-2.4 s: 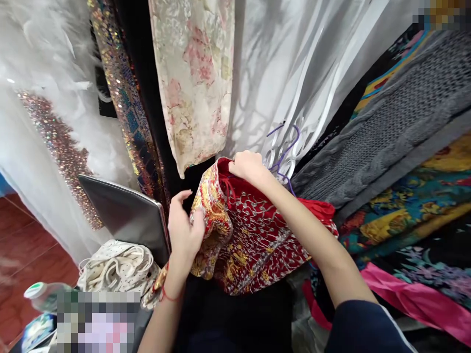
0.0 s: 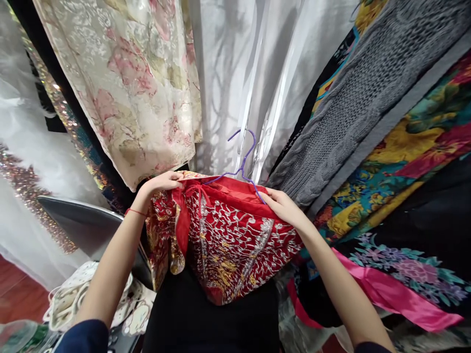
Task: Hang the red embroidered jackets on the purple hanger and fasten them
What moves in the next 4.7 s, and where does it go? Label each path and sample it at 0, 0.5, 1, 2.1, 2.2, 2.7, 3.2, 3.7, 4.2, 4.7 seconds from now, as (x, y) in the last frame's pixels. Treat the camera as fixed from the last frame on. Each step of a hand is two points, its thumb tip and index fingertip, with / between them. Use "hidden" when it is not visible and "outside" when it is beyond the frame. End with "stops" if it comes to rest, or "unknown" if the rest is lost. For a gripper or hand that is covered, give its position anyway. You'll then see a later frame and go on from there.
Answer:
red and gold embroidered jacket: (166, 226) (165, 213) (161, 219) (205, 217) (206, 219) (228, 221) (228, 228) (238, 233) (228, 225) (226, 226)
red embroidered drawstring skirt: (237, 235) (233, 241) (233, 242) (267, 260) (272, 264) (223, 252) stops
left hand: (184, 188)/(176, 186) (171, 179)/(174, 173) (166, 191)/(167, 190) (280, 218)/(270, 211) (279, 212)/(269, 205) (254, 222)/(254, 215) (245, 222)/(244, 220) (228, 222)/(225, 230) (204, 175)/(206, 173) (202, 186)/(192, 200)
right hand: (257, 192)/(251, 197) (253, 212)/(251, 214) (281, 201)/(276, 203) (315, 244)/(307, 249) (326, 238)/(317, 244) (257, 263)/(246, 260) (301, 203)/(295, 217) (302, 238)/(296, 250) (279, 209)/(279, 200) (275, 204)/(272, 190)

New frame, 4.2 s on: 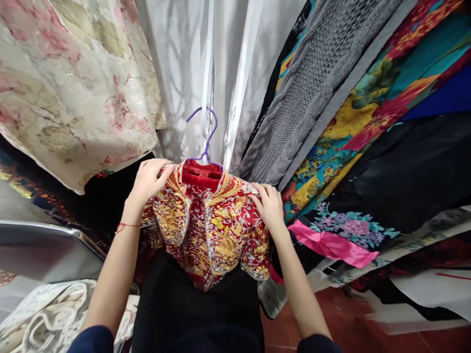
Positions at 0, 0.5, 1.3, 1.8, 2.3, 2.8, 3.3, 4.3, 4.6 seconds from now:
red and gold embroidered jacket: (202, 218) (200, 219) (200, 214) (205, 211) (209, 204) (209, 199) stops
left hand: (170, 168)/(173, 166) (168, 180)/(159, 197) (168, 185)/(160, 180) (180, 240)/(182, 240) (201, 274)/(201, 267) (203, 275)/(201, 276) (205, 275)/(204, 274) stops
right hand: (250, 194)/(250, 185) (247, 190)/(244, 176) (237, 207)/(253, 193) (215, 248)/(213, 247) (209, 272)/(210, 271) (209, 281)/(209, 278) (207, 279)/(208, 275) (207, 280)/(208, 279) (207, 278)/(208, 283)

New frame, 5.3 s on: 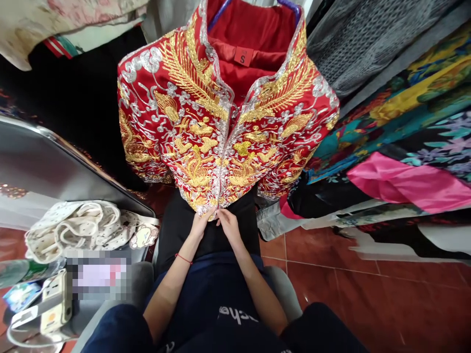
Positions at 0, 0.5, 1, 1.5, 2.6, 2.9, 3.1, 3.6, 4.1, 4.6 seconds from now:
left hand: (215, 209)/(214, 206) (217, 210)/(214, 206) (215, 210)/(212, 210) (216, 178)/(214, 180) (217, 164)/(213, 170) (159, 76)/(130, 47) (149, 56)/(150, 56) (131, 41)/(147, 70) (133, 54)/(150, 76) (139, 68)/(154, 91)
right hand: (216, 211)/(215, 214) (217, 207)/(217, 213) (225, 159)/(223, 168) (218, 171)/(216, 179) (226, 99)/(224, 129) (261, 101)/(256, 116) (314, 102)/(316, 92) (310, 96)/(309, 122) (309, 102)/(307, 121) (242, 118)/(245, 117)

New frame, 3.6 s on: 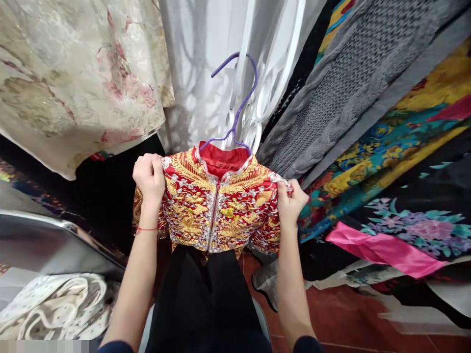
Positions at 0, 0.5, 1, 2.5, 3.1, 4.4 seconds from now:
red and gold embroidered jacket: (217, 201) (217, 198) (222, 206) (222, 193) (219, 193) (237, 209)
left hand: (154, 154)/(162, 164) (153, 158)/(163, 166) (157, 171)/(165, 178) (217, 246)/(209, 258) (203, 249)/(201, 257) (126, 176)/(135, 167)
right hand: (281, 179)/(287, 194) (282, 180)/(286, 191) (232, 199)/(234, 196) (216, 248)/(217, 247) (215, 249)/(215, 249) (251, 175)/(256, 174)

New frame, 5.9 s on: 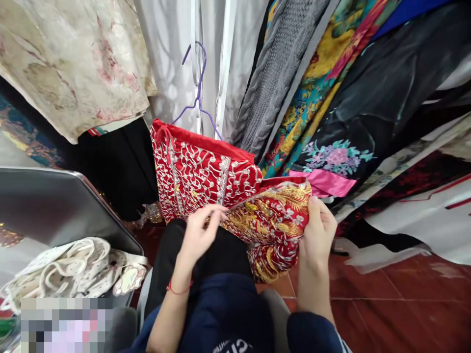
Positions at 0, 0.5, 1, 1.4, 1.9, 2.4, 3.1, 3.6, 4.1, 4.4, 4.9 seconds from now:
red and gold embroidered jacket: (274, 224) (250, 278) (278, 313) (255, 307) (228, 262) outside (225, 187) (119, 160) outside (27, 199) (27, 198)
left hand: (219, 211)/(225, 209) (240, 248)/(242, 239) outside outside (191, 195)/(194, 187) outside/(291, 341) (210, 205)/(210, 184) unknown
right hand: (312, 199)/(299, 206) (256, 246)/(240, 255) (251, 233)/(240, 213) (281, 225)/(281, 222) (307, 281)/(303, 274) unknown

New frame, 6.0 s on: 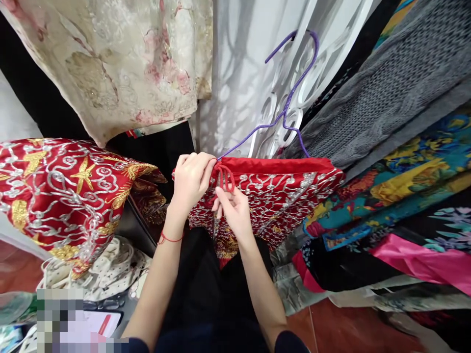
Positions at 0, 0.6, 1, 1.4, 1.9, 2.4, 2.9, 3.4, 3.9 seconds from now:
left hand: (214, 161)/(214, 167) (215, 161)/(214, 166) (211, 181)/(216, 166) (203, 185)/(216, 166) (201, 180)/(216, 165) (220, 162)/(218, 168) (226, 165)/(214, 171) (223, 162)/(216, 172) (213, 168)/(215, 162)
right hand: (218, 189)/(217, 195) (387, 254)/(357, 261) (240, 195)/(234, 192) (216, 193)/(214, 183) (226, 226)/(226, 238) (217, 187)/(219, 189) (214, 183)/(216, 185) (216, 191)/(217, 204) (218, 219)/(219, 227)

